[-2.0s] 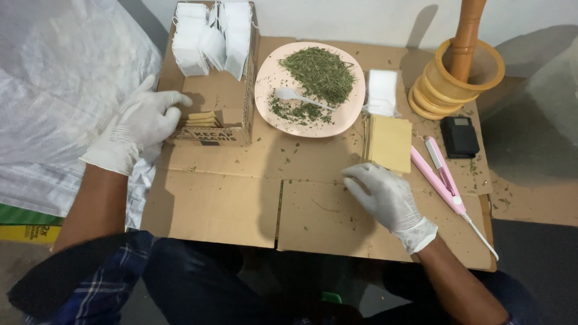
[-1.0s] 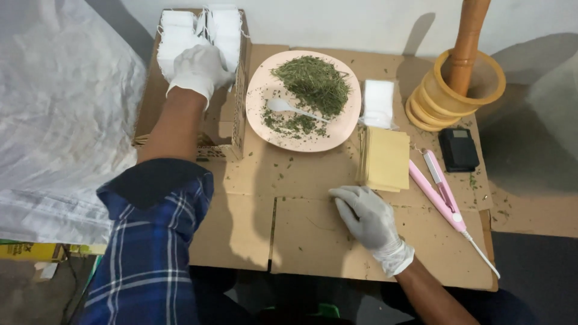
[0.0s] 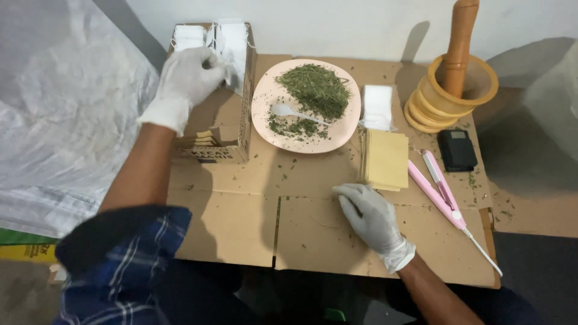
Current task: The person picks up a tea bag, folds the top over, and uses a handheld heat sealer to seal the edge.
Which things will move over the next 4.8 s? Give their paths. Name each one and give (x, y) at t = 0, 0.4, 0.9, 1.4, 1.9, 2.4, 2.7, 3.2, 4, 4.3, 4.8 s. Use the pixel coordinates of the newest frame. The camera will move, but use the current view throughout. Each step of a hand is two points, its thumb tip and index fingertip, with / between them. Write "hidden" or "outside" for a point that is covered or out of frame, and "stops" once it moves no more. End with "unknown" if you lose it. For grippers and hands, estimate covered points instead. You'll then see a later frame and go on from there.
white tea bag: (229, 76) (306, 177) (329, 181) (330, 204) (334, 196) (325, 184) (310, 176) (309, 181) (327, 200) (330, 202) (333, 204)
pink handheld heat sealer: (438, 192) (438, 192) (438, 192) (438, 192) (438, 192) (438, 192) (438, 192) (440, 184) (365, 216) (350, 215) (348, 216)
left hand: (222, 70)/(221, 77) (296, 177)/(305, 168) (284, 159)/(305, 147) (313, 201)/(319, 194) (312, 186)/(321, 180) (306, 174)/(319, 171) (290, 168)/(302, 165) (292, 170)/(304, 170) (309, 189)/(323, 185) (312, 191)/(325, 184) (315, 193)/(330, 185)
right hand: (344, 197)/(336, 190) (369, 165)/(351, 145) (334, 179)/(333, 170) (336, 199)/(331, 190) (345, 198)/(340, 186) (375, 192)/(381, 169) (427, 192)/(452, 189) (427, 188)/(446, 192) (373, 227)/(364, 196) (360, 225)/(352, 195) (355, 225)/(348, 199)

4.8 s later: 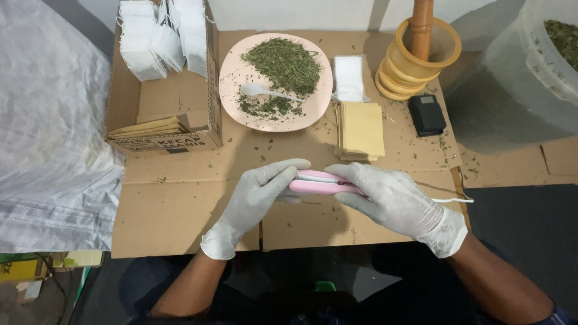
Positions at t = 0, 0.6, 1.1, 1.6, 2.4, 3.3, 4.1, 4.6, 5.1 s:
white tea bag: (312, 179) (311, 181) (311, 182) (313, 184) (307, 183) hidden hidden (301, 169) (303, 178)
pink handheld heat sealer: (329, 184) (326, 187) (327, 188) (329, 187) (320, 180) (306, 171) (315, 154) (318, 157) (314, 165)
left hand: (294, 170)/(308, 160) (293, 171)/(310, 165) (291, 172)/(310, 169) (297, 196)/(299, 168) (295, 192)/(296, 173) (299, 188)/(299, 164) (279, 170)/(281, 155) (256, 153)/(268, 126) (273, 159)/(276, 154)
right hand: (336, 197)/(327, 172) (337, 197)/(326, 174) (338, 197)/(324, 174) (342, 198)/(327, 176) (330, 201)/(325, 177) (310, 188)/(304, 171) (321, 174)/(318, 156) (322, 166)/(317, 156) (327, 173)/(317, 176)

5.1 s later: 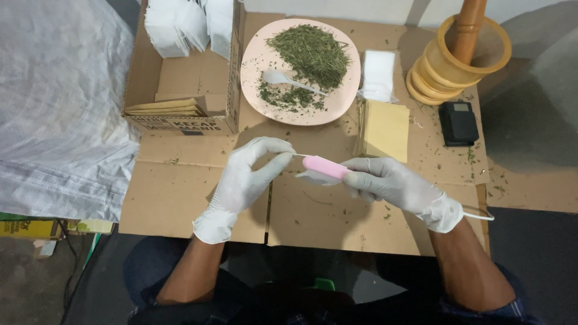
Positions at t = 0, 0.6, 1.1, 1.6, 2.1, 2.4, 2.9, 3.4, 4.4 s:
left hand: (289, 155)/(293, 150) (294, 156)/(294, 150) (290, 151)/(293, 146) (301, 164)/(301, 143) (313, 172)/(317, 164) (313, 174)/(318, 172) (313, 176)/(317, 175) (319, 173)/(323, 172) (320, 173)/(324, 171)
right hand: (344, 176)/(333, 177) (337, 181)/(341, 204) (348, 172)/(338, 188) (348, 169)/(334, 174) (336, 178)/(331, 161) (338, 175)/(333, 158) stops

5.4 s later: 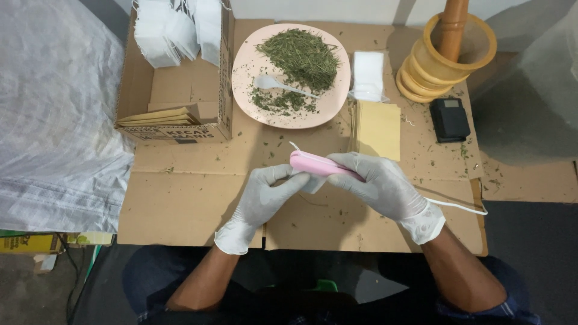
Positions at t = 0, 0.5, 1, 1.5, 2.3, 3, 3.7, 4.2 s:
white tea bag: (312, 183) (305, 168) (296, 163) (293, 161) (289, 160) (288, 160) (290, 170) (300, 182)
pink handheld heat sealer: (325, 166) (371, 139) (439, 140) (427, 148) (424, 166) stops
brown kraft paper pouch: (379, 129) (379, 129) (379, 129) (379, 129) (379, 129) (379, 126) (325, 180) (276, 208)
left hand: (310, 175)/(314, 176) (301, 173)/(308, 178) (292, 167)/(297, 171) (291, 163)/(295, 166) (285, 164)/(290, 164) (283, 164)/(288, 164) (284, 176)/(289, 174) (294, 188)/(298, 184)
right hand: (328, 178)/(323, 158) (369, 154)/(363, 129) (423, 156)/(450, 136) (411, 159)/(437, 140) (369, 160)/(372, 137) (387, 154)/(387, 151) (365, 172)/(344, 161) (336, 183)/(319, 175)

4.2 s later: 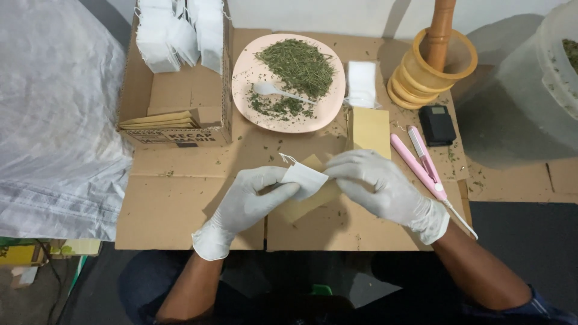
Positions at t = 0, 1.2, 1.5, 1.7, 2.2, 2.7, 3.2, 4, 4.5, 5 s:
white tea bag: (304, 181) (301, 180) (300, 180) (301, 178) (355, 137) (319, 175) (318, 201) hidden hidden hidden
brown kraft paper pouch: (305, 194) (300, 198) (296, 201) (294, 200) (299, 185) (301, 170) (289, 162) (298, 168) (302, 174) (314, 177)
left hand: (299, 188)/(302, 184) (297, 186)/(303, 177) (298, 185)/(302, 179) (298, 183)/(303, 178) (287, 171)/(288, 186) (286, 166)/(275, 180) (295, 172)/(288, 184) (293, 175)/(285, 188) (303, 184)/(293, 194) (316, 197)/(317, 148)
right hand: (340, 183)/(324, 175) (307, 173)/(301, 165) (316, 176)/(304, 178) (319, 180)/(306, 179) (356, 151)/(351, 147) (316, 176)/(317, 171) (297, 186)/(303, 184) (317, 173)/(323, 170) (307, 181)/(307, 170) (330, 181)/(319, 174)

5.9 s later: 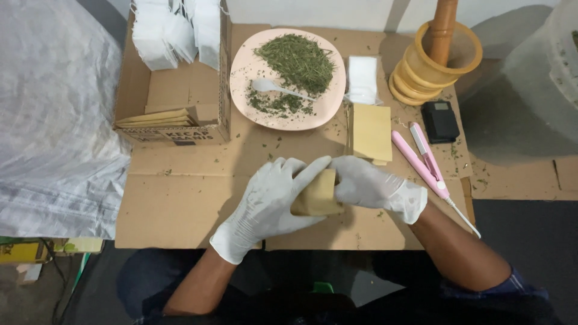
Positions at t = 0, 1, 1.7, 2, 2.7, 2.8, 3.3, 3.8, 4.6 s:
white tea bag: hidden (361, 149) (337, 164) (334, 158) (321, 152) (316, 150) (304, 153) (294, 157) hidden
brown kraft paper pouch: (317, 193) (304, 179) (309, 184) (307, 182) (301, 173) (297, 171) (290, 166) stops
left hand: (323, 220)/(330, 160) (323, 199)/(304, 150) (326, 213)/(308, 152) (327, 211)/(304, 147) (322, 202)/(294, 137) (320, 196)/(290, 134) (306, 178)/(278, 137) (299, 171)/(272, 140) (296, 168)/(281, 144)
right hand: (321, 193)/(315, 184) (372, 154)/(371, 146) (348, 157)/(342, 156) (345, 154)/(341, 149) (328, 166)/(324, 152) (325, 166)/(322, 154) (314, 165)/(314, 129) (300, 167)/(296, 149) (289, 179)/(288, 168)

